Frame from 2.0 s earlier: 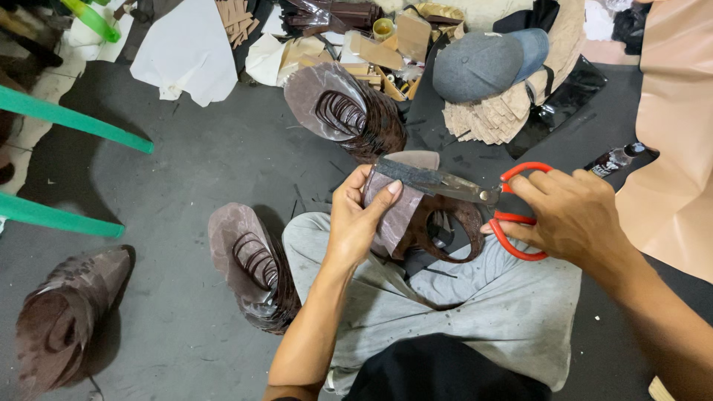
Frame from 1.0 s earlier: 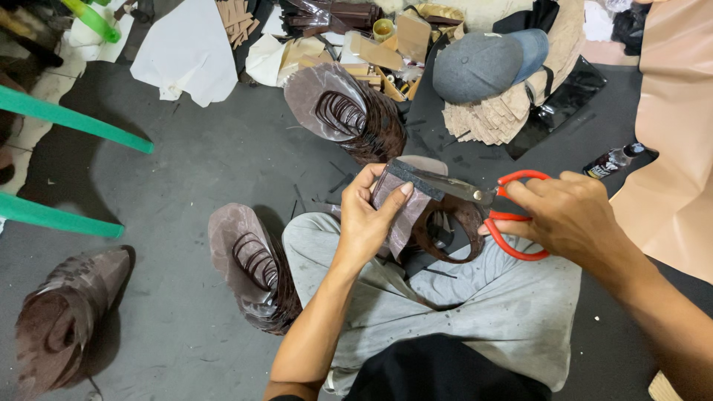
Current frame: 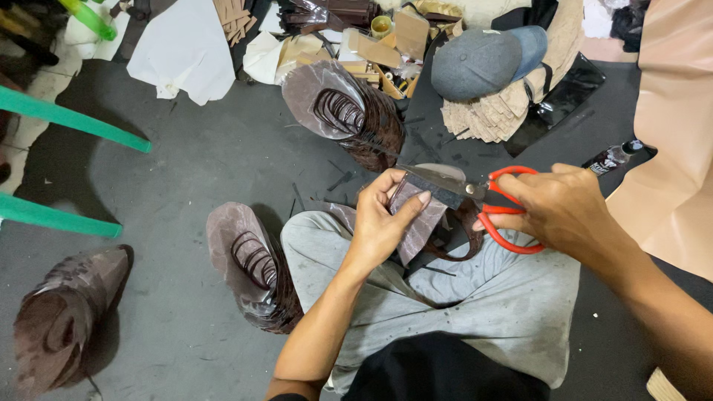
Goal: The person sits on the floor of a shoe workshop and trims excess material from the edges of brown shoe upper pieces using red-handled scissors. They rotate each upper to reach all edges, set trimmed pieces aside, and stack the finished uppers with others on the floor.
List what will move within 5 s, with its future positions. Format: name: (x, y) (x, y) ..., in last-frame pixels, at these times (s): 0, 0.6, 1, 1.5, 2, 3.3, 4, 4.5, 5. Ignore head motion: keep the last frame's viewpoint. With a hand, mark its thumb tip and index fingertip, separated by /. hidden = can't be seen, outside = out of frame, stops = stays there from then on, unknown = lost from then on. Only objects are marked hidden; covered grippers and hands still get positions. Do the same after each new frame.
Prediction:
red-handled scissors: (474, 190) (497, 187) (488, 204) (541, 181) (560, 200) (562, 200) (555, 215) (562, 224) (556, 229)
brown shoe upper: (426, 212) (385, 168) (403, 178) (484, 181) (468, 182) (382, 198) (240, 237) (228, 244) (244, 253)
left hand: (428, 196)/(423, 184) (361, 170)/(369, 160) (390, 188)/(392, 175) (410, 243)/(413, 230) (386, 220)/(402, 207) (297, 205)/(292, 197) (276, 258)/(244, 237) (249, 261)/(245, 251) (321, 232)/(314, 207)
right hand: (489, 230)/(508, 189) (470, 216)/(477, 216) (461, 225)/(468, 242) (494, 207)/(489, 189) (507, 209)/(515, 188) (502, 212)/(515, 208) (506, 220)/(515, 219) (513, 224)/(521, 223) (512, 231)/(522, 227)

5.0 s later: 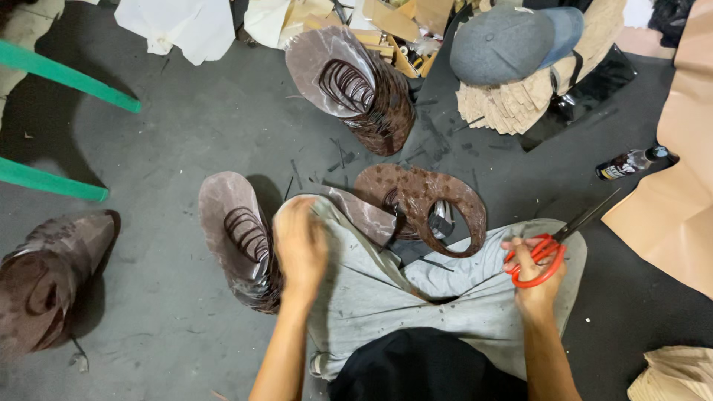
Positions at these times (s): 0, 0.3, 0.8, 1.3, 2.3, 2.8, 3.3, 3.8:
red-handled scissors: (563, 233) (555, 234) (572, 164) (546, 162) (558, 175) (536, 156) (546, 128) (531, 127)
brown shoe upper: (364, 215) (346, 203) (473, 167) (438, 199) (432, 193) (404, 197) (422, 189) (425, 185)
left hand: (317, 216)/(312, 189) (391, 208)/(387, 206) (441, 213)/(440, 206) (426, 208)/(431, 192) (342, 155)/(373, 149) (364, 167)/(378, 152) (427, 186)/(424, 165) (405, 178)/(411, 173)
right hand: (516, 230)/(527, 226) (508, 235)/(516, 231) (514, 191)/(517, 184) (476, 204)/(494, 188) (513, 164)/(515, 163) (494, 170)/(506, 181) (468, 165)/(497, 151) (468, 171)/(497, 151)

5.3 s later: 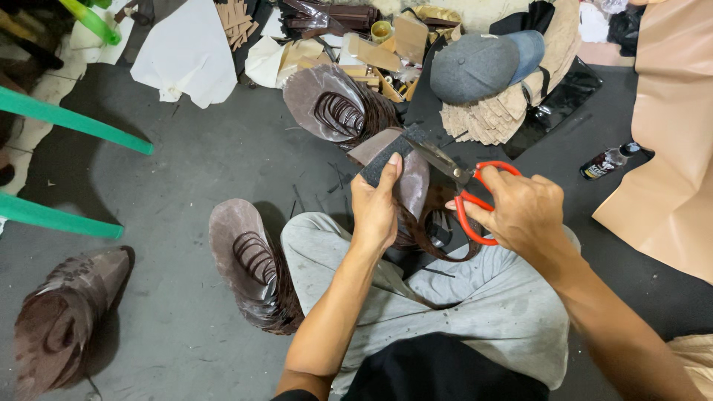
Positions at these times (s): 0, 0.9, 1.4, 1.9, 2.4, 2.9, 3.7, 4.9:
red-handled scissors: (459, 175) (505, 140) (479, 152) (484, 173) (475, 175) (477, 176) (471, 174) (498, 117)
brown shoe upper: (397, 169) (405, 170) (396, 197) (390, 170) (395, 176) (395, 177) (404, 183) (415, 176)
left hand: (395, 158)/(400, 148) (405, 172)/(409, 166) (402, 185)/(406, 173) (396, 171)/(400, 153) (405, 173)/(408, 158) (404, 172)/(407, 157) (414, 179)/(417, 162) (429, 188)/(425, 167)
right hand: (457, 206)/(485, 177) (460, 173)/(459, 172) (456, 191)/(478, 180) (494, 206)/(514, 165) (488, 212)/(508, 170) (492, 211)/(508, 170) (487, 212)/(503, 170) (453, 171)/(465, 152)

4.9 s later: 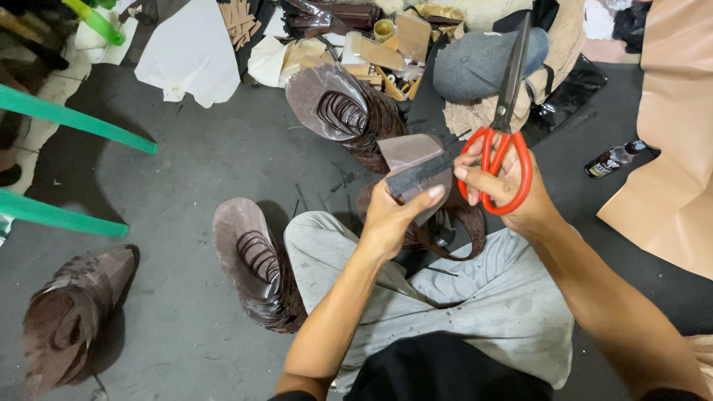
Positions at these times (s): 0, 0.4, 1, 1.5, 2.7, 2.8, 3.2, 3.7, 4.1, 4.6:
red-handled scissors: (501, 115) (487, 114) (479, 124) (461, 149) (494, 172) (492, 169) (481, 171) (482, 172) (473, 170) (471, 171)
brown shoe upper: (418, 175) (424, 180) (435, 213) (427, 207) (387, 182) (389, 184) (396, 188) (397, 188) (410, 192) (413, 195)
left hand: (432, 187)/(428, 166) (408, 195)/(419, 198) (436, 203)/(427, 194) (427, 203)/(425, 162) (383, 158)/(386, 146) (387, 160)/(391, 148) (396, 164)/(400, 154) (397, 162)/(403, 150) (412, 172)/(417, 161) (414, 173)/(419, 162)
right hand: (456, 169)/(469, 150) (458, 171)/(464, 150) (467, 166)/(476, 146) (448, 200)/(458, 173) (499, 206)/(518, 162) (498, 205)/(518, 160) (500, 202)/(511, 161) (498, 210)/(515, 168) (488, 208)/(509, 165) (488, 211)/(508, 166)

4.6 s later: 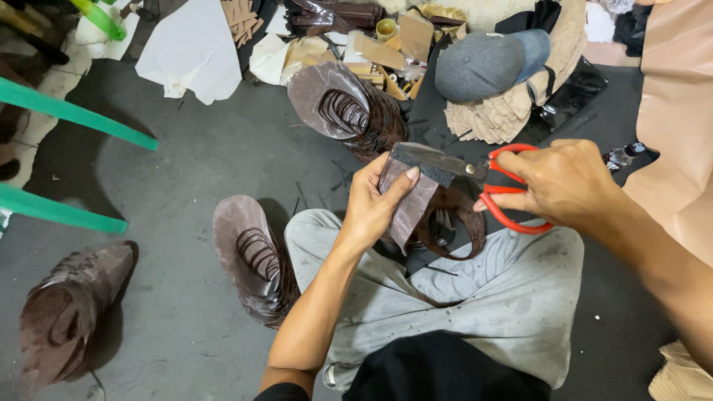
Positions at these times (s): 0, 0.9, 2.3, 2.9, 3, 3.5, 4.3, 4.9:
red-handled scissors: (472, 170) (507, 109) (539, 124) (551, 114) (550, 117) (522, 127) (487, 182) (481, 199)
brown shoe upper: (414, 194) (421, 148) (395, 174) (414, 176) (409, 181) (410, 181) (441, 185) (416, 176)
left hand: (416, 172)/(420, 161) (406, 147)/(416, 143) (330, 169)/(331, 148) (347, 188)/(356, 176) (355, 185)/(358, 162) (352, 183)/(351, 169) (416, 189)/(415, 167) (403, 166)/(399, 150)
right hand: (489, 211)/(509, 167) (457, 148)/(461, 143) (507, 164)/(502, 151) (474, 153)/(513, 134) (476, 158)/(503, 134) (454, 184)/(481, 154) (456, 170)/(485, 160) (438, 193)/(455, 185)

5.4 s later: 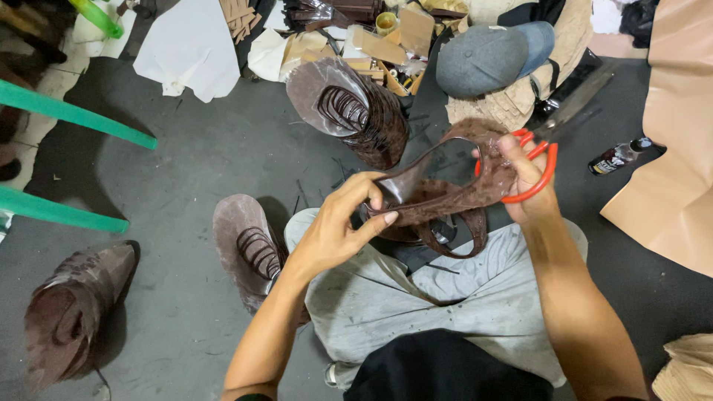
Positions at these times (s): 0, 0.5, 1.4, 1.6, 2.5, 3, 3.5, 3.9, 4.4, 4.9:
red-handled scissors: (548, 130) (596, 114) (587, 111) (586, 111) (580, 112) (578, 114) (578, 119) (566, 132) (542, 141) (530, 159)
brown shoe upper: (446, 178) (436, 177) (431, 149) (433, 152) (433, 185) (432, 182) (445, 207) (426, 187) (266, 174) (256, 247)
left hand: (394, 215)/(370, 204) (354, 185)/(353, 170) (341, 187)/(342, 180) (342, 190)/(341, 174) (348, 192)/(346, 174) (350, 193)/(346, 162) (366, 220)/(398, 210) (340, 211)/(339, 156) (252, 185)/(194, 159) (286, 261)/(287, 253)
right hand: (506, 131)/(495, 127) (525, 128)/(546, 129) (518, 145)/(541, 133) (520, 141)/(543, 134) (523, 136)/(541, 136) (517, 138)/(538, 134) (519, 141)/(535, 142) (504, 162)/(528, 146) (498, 168)/(509, 169) (491, 187)/(500, 193)

